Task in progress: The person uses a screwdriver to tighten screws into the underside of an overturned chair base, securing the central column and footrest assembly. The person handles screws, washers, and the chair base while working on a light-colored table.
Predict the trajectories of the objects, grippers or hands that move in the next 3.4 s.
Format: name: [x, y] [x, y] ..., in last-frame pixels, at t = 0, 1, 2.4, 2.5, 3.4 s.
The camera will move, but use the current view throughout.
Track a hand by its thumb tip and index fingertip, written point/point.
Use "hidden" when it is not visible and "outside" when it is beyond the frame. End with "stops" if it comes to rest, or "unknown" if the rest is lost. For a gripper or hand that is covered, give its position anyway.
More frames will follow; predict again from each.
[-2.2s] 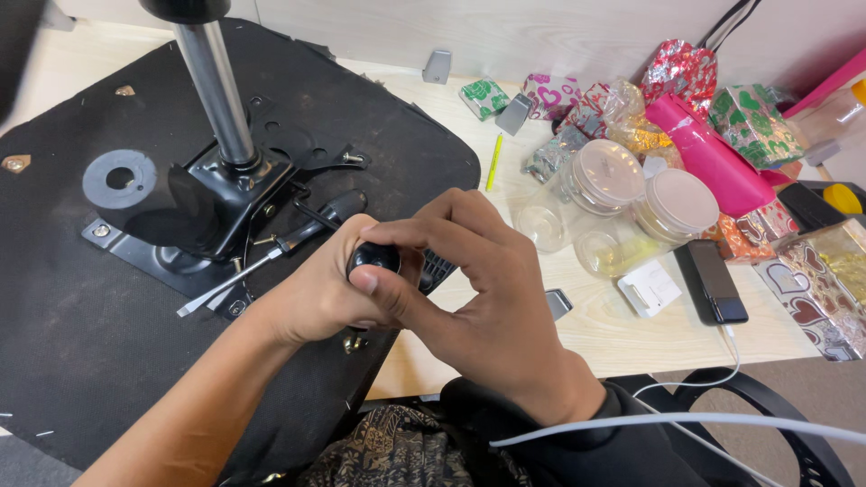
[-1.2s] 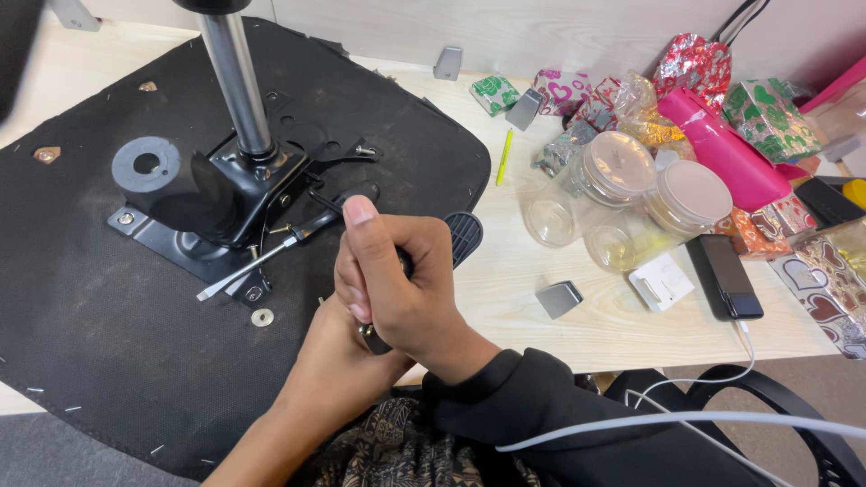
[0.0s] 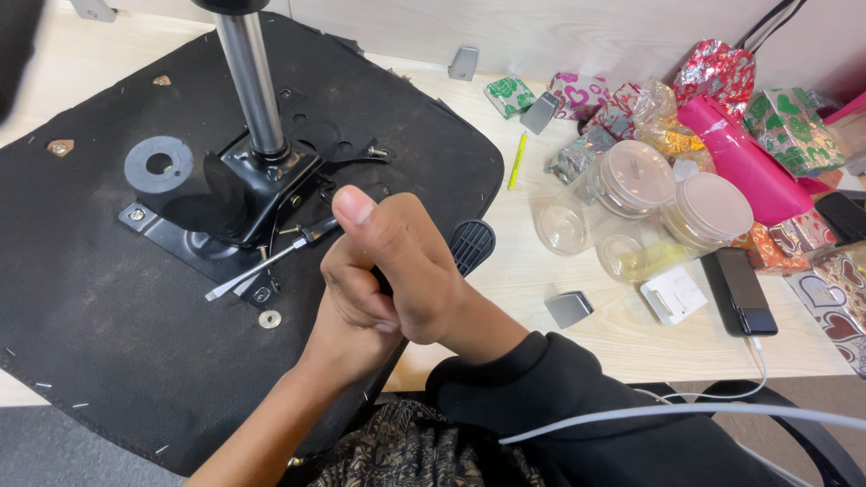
black-handled screwdriver: [383, 281] [388, 305] hidden hidden hidden
left hand: [413, 309]/[401, 290] [427, 336]/[427, 285] [234, 358]/[210, 336] [227, 356]/[201, 337] [208, 346]/[153, 317]
right hand: [356, 190]/[408, 309] [357, 222]/[412, 335] [436, 232]/[461, 252] [425, 250]/[447, 265] [451, 239]/[467, 185]

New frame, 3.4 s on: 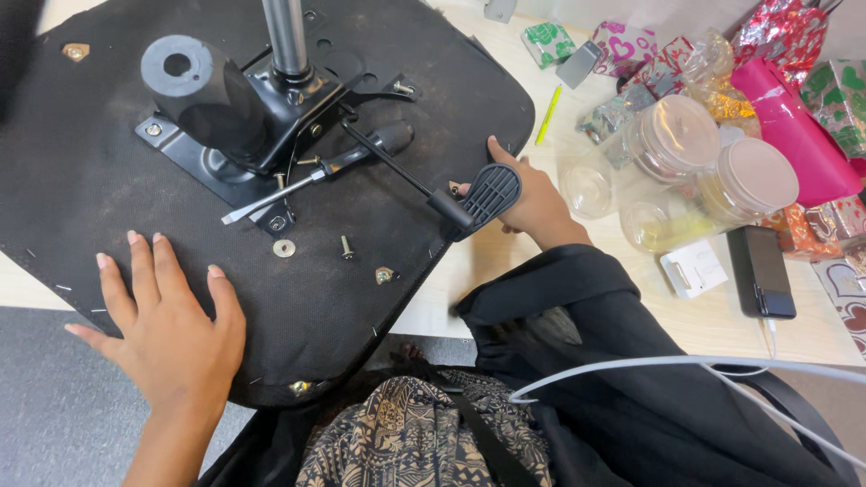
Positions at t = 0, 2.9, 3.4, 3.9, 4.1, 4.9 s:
black-handled screwdriver: hidden [488, 288] [478, 322] [474, 300] [454, 207] [417, 221]
black chair seat with metal column: [275, 138] [199, 153] [214, 201] [209, 181] [189, 158] [189, 158]
metal screw: [346, 248] [346, 248] [346, 248] [185, 265] [98, 275] [148, 258]
right hand: [471, 195]/[494, 139] [423, 227]/[461, 256] [406, 268]/[447, 295] [350, 169]/[366, 209] [394, 86]/[374, 138] [421, 133]/[377, 140]

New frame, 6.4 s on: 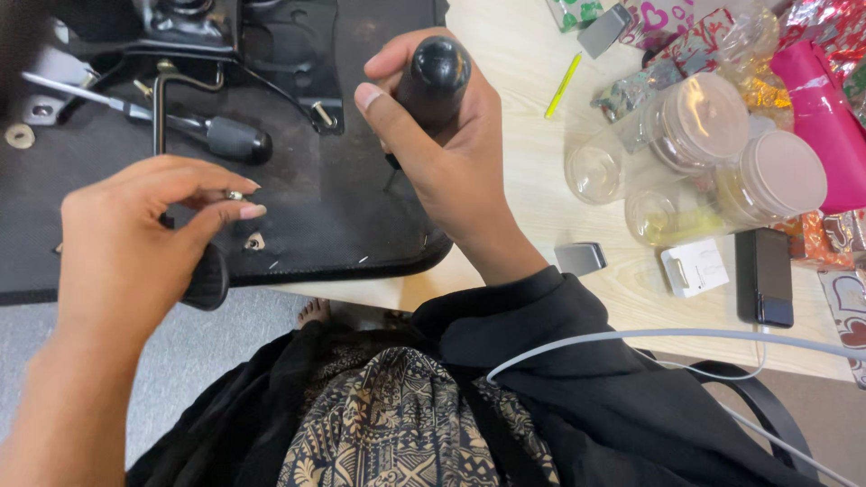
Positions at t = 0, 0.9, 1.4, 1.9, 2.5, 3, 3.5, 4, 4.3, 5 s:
black-handled screwdriver: [426, 95] [392, 140] [381, 126] [340, 164] [327, 171] [320, 176] [313, 180] [306, 183] [303, 186] [304, 190]
metal screw: [235, 196] [260, 257] [264, 257] [269, 261] [265, 262] [264, 259] hidden hidden hidden hidden
left hand: [245, 210]/[242, 184] [240, 264]/[258, 255] [256, 252]/[272, 247] [267, 265]/[268, 255] [261, 252]/[260, 256] [264, 270]/[228, 251] [261, 269]/[245, 261] [267, 264]/[255, 266] [254, 255]/[256, 255] [255, 264]/[262, 246]
right hand: [363, 97]/[379, 84] [323, 153]/[340, 144] [307, 144]/[324, 137] [273, 179]/[287, 174] [267, 187]/[277, 181] [261, 192]/[271, 185] unknown

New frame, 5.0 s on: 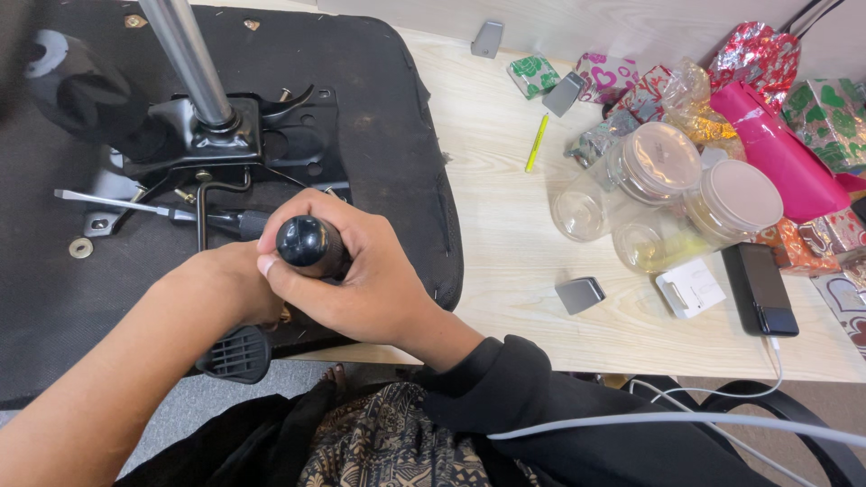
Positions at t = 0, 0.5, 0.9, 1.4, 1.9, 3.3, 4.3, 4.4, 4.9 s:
left hand: [273, 321]/[278, 304] [293, 322]/[278, 322] [284, 330]/[279, 318] [294, 326]/[283, 316] [298, 324]/[281, 316] [274, 328]/[267, 322] stops

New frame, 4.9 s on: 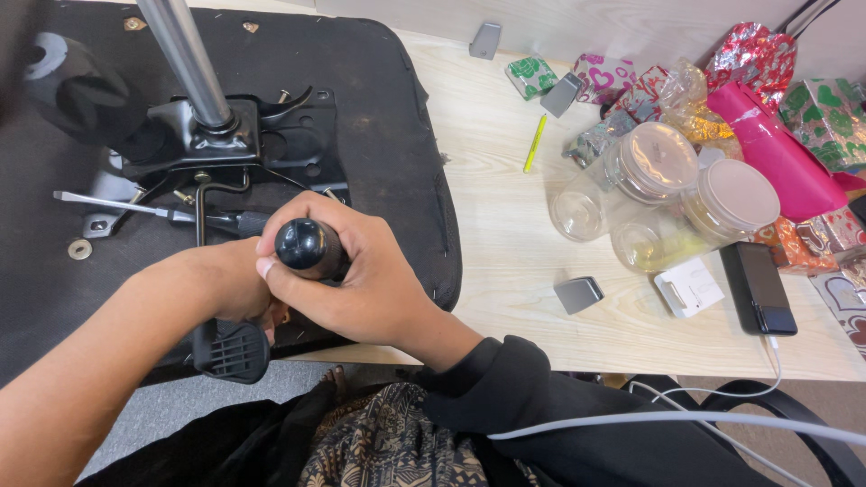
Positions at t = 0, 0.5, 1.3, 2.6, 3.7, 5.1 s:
black-handled screwdriver: [309, 249] [308, 251] [320, 252] [332, 238] [317, 210] [329, 213]
left hand: [270, 329]/[272, 321] [272, 331]/[269, 326] [270, 316]/[273, 300] [282, 294]/[277, 291] [290, 314]/[287, 304] [286, 318]/[293, 312]
right hand: [266, 270]/[276, 263] [267, 272]/[276, 264] [274, 270]/[284, 259] [286, 257]/[293, 248] [268, 241]/[283, 227] [278, 242]/[294, 235]

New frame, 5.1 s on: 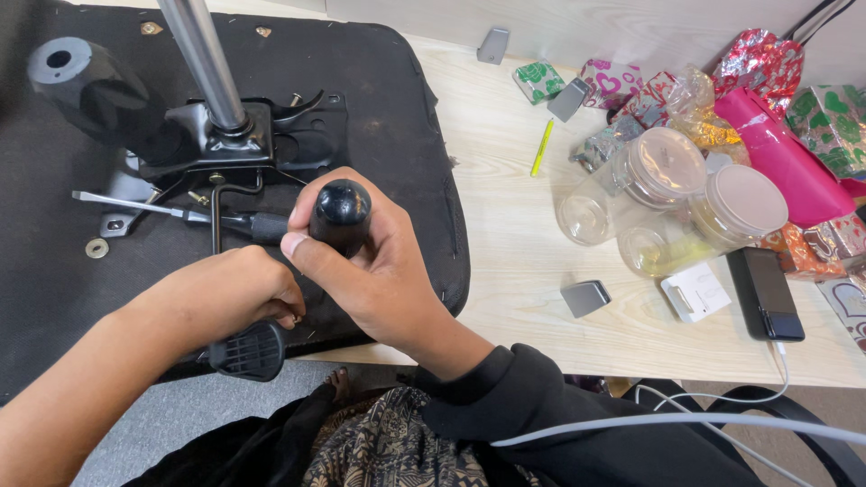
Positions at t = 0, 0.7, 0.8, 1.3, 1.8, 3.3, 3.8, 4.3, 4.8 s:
black-handled screwdriver: [340, 219] [344, 220] [347, 218] [340, 221] [327, 224] [246, 230] [201, 240] [237, 213] [271, 203]
left hand: [292, 321]/[299, 315] [294, 323]/[298, 314] [291, 328]/[289, 315] [289, 319]/[297, 313] [286, 322]/[291, 312] [276, 286]/[285, 278] [284, 286]/[291, 272] [290, 287]/[294, 270] [284, 326]/[286, 297]
right hand: [290, 247]/[305, 240] [295, 246]/[311, 239] [297, 246]/[312, 238] [291, 248]/[306, 241] [276, 252]/[289, 239] [200, 270]/[215, 256] [180, 283]/[186, 232] [206, 255]/[218, 209] [240, 235]/[245, 187]

